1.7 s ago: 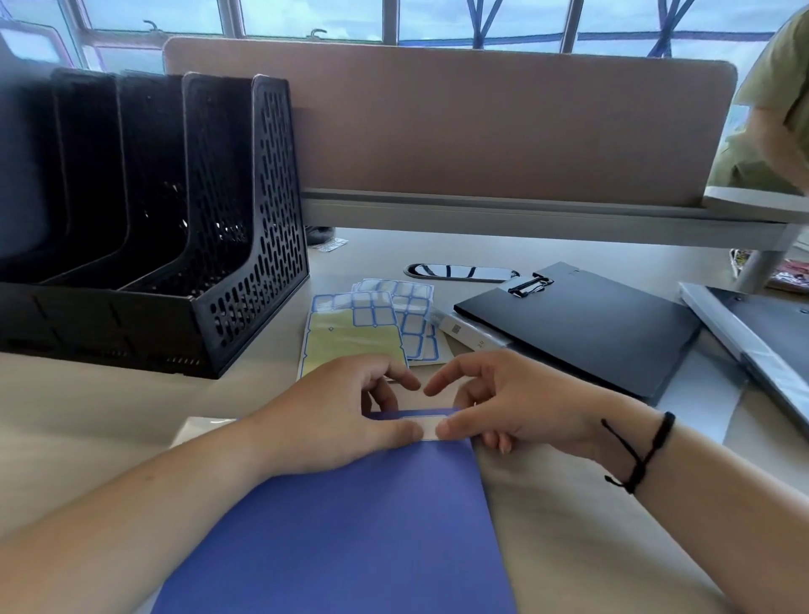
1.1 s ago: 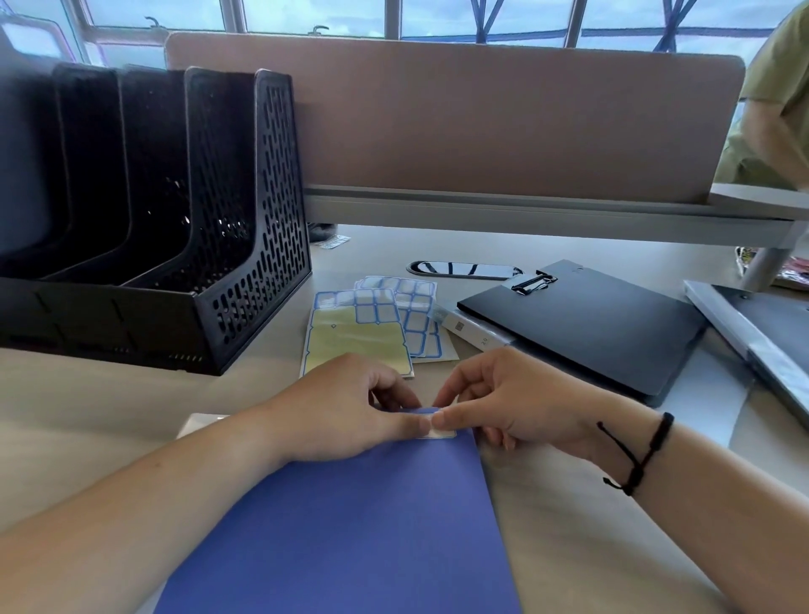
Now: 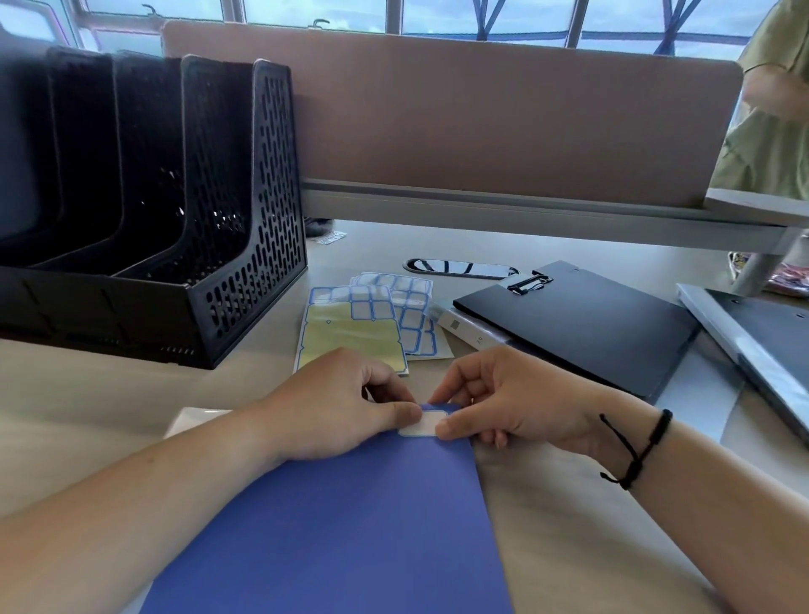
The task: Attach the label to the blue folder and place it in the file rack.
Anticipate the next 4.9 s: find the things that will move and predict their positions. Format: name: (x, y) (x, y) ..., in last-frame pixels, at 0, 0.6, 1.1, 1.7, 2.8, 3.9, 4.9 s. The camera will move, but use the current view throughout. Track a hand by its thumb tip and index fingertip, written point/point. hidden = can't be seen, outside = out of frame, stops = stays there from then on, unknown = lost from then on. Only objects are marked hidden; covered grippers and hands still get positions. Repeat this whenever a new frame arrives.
blue folder: (339, 529) (339, 529) (351, 544) (232, 455) outside outside outside
blue-bordered white label: (423, 423) (412, 417) (438, 393) (344, 254) outside outside outside
left hand: (420, 407)/(412, 415) (323, 408)/(308, 378) (166, 476)/(146, 450) outside unknown
right hand: (433, 437)/(434, 413) (449, 473)/(422, 368) (479, 421)/(480, 372) (392, 333)/(413, 269) outside outside (257, 285)/(266, 275)

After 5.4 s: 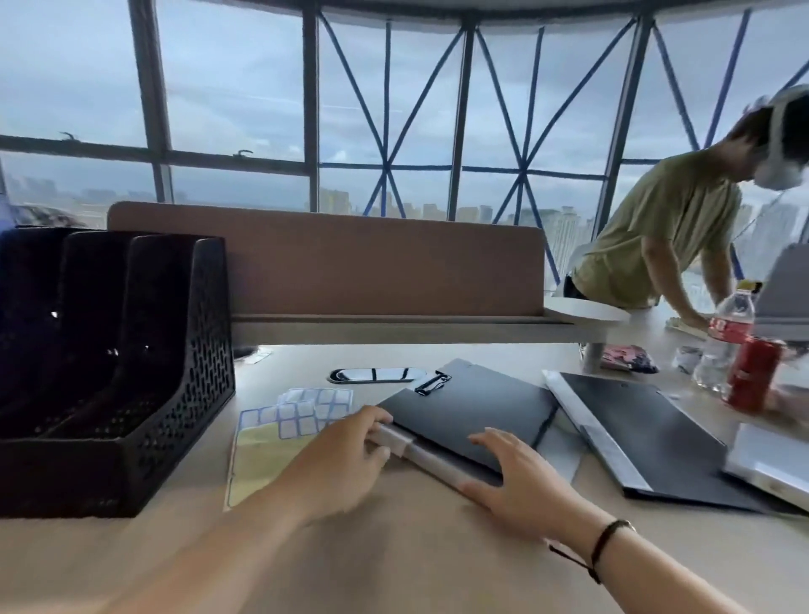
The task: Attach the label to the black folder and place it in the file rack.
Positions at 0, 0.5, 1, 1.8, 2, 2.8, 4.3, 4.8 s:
black clipboard folder: (470, 409) (485, 411) (483, 406) (359, 610) outside outside outside outside
yellow label sheet: (268, 453) (268, 453) (268, 453) (268, 453) (268, 453) (268, 453) (317, 445) (278, 484)
left hand: (385, 442)/(393, 415) (426, 405)/(399, 380) (422, 383)/(409, 361) (255, 487)/(227, 412) (217, 542)/(172, 451) (260, 550)/(224, 476) (285, 475)/(283, 450) (259, 444)/(243, 399)
right hand: (455, 477)/(466, 433) (465, 487)/(485, 417) (508, 420)/(528, 402) (451, 497)/(441, 448) (410, 563)/(390, 518) (335, 571)/(373, 528) (315, 436)/(317, 426) (306, 497)/(282, 441)

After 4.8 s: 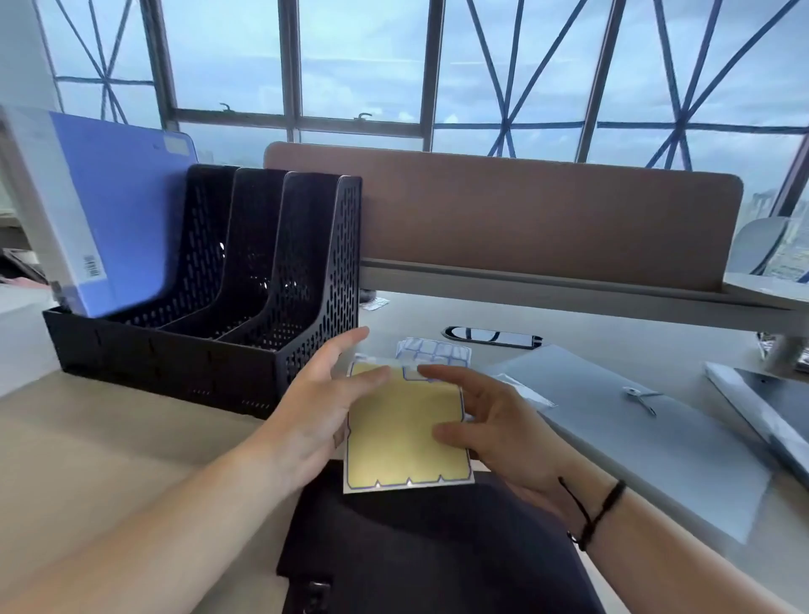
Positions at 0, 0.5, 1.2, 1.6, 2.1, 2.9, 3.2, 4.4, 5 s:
yellow label sheet: (406, 420) (420, 432) (418, 447) (424, 449) (426, 455) (419, 439) stops
blue-bordered white label: (413, 373) (413, 373) (413, 373) (413, 373) (440, 408) (448, 396) (454, 396) (455, 393) (453, 384)
left hand: (393, 377)/(379, 331) (418, 409)/(429, 365) (421, 407)/(427, 363) (416, 411)/(427, 367) (426, 405)/(428, 366) (411, 416)/(415, 348) (411, 419)/(416, 351) (407, 417)/(412, 346) (404, 427)/(399, 348)
right hand: (434, 439)/(415, 378) (431, 401)/(428, 366) (413, 417)/(421, 377) (419, 422)/(425, 384) (421, 402)/(421, 387) (437, 384)/(445, 395) (444, 376)/(445, 389) (443, 392)/(448, 393) (446, 384)/(451, 381)

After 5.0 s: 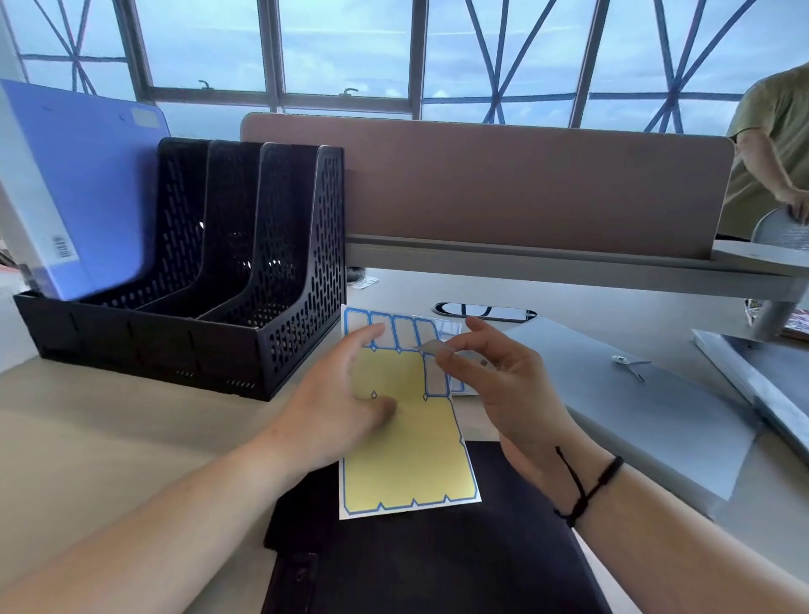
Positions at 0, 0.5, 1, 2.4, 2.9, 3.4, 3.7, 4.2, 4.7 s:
yellow label sheet: (404, 415) (393, 393) (409, 384) stops
blue-bordered white label: (432, 347) (431, 374) (423, 373) (505, 438) (502, 447) (508, 453) stops
left hand: (392, 400)/(385, 321) (397, 375)/(351, 308) (415, 405)/(408, 367) (487, 419)/(489, 389) (486, 428)/(491, 396) (491, 434)/(496, 409) (497, 434)/(499, 409) (490, 439)/(494, 411) (498, 444)/(493, 423)
right hand: (433, 355)/(438, 352) (435, 372)/(437, 368) (420, 395)/(427, 374) (503, 430)/(494, 386) (505, 431)/(503, 393) (507, 439)/(511, 396) (507, 444)/(512, 398) (506, 449)/(510, 401) (506, 448)/(512, 405)

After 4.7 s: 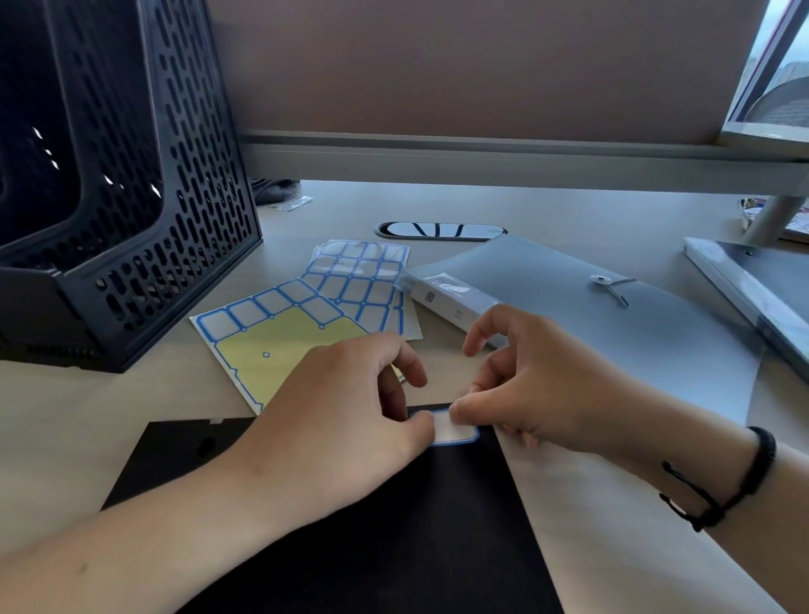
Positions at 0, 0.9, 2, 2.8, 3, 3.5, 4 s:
black clipboard folder: (360, 544) (360, 544) (360, 544) (360, 544) (360, 544) (360, 544) outside
blue-bordered white label: (447, 427) (445, 430) (442, 431) (438, 429) (442, 434) (444, 434) (422, 494)
left hand: (437, 413)/(429, 386) (432, 402)/(413, 388) (433, 406)/(419, 374) (451, 433)/(424, 374) (443, 406)/(421, 378) (427, 395)/(416, 369) (185, 533)/(172, 434)
right hand: (450, 413)/(459, 355) (451, 405)/(454, 385) (433, 402)/(451, 385) (444, 438)/(447, 401) (427, 406)/(453, 395) (433, 399)/(454, 393) outside/(378, 489)

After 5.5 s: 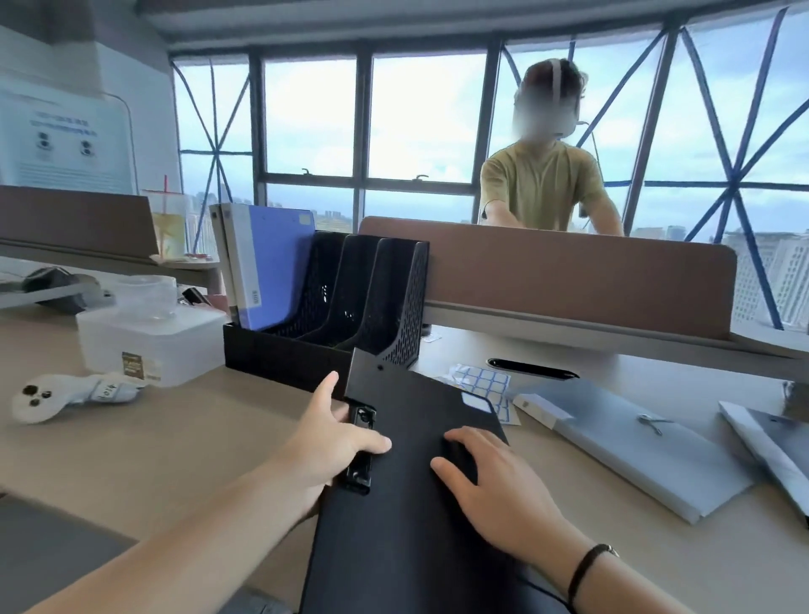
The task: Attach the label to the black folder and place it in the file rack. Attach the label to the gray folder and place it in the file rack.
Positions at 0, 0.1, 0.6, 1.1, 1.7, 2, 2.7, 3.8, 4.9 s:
black clipboard folder: (411, 494) (390, 471) (309, 361) (254, 231) (259, 216) (279, 226) (283, 229) (283, 258) (359, 264)
blue-bordered white label: (475, 401) (448, 371) (347, 278) (279, 149) (278, 150) (299, 177) (303, 176) (308, 209) (371, 228)
left hand: (389, 447)/(341, 368) (367, 420)/(326, 358) (294, 324)/(254, 266) (242, 223)/(170, 159) (252, 218)/(205, 171) (267, 235)/(228, 197) (267, 238)/(256, 218) (269, 290)/(243, 234) (541, 420)/(539, 407)
right hand: (435, 455)/(443, 429) (402, 450)/(414, 416) (280, 378)/(313, 320) (224, 282)/(260, 227) (233, 287)/(267, 231) (247, 299)/(284, 246) (257, 302)/(289, 250) (271, 328)/(291, 281) (590, 465)/(605, 431)

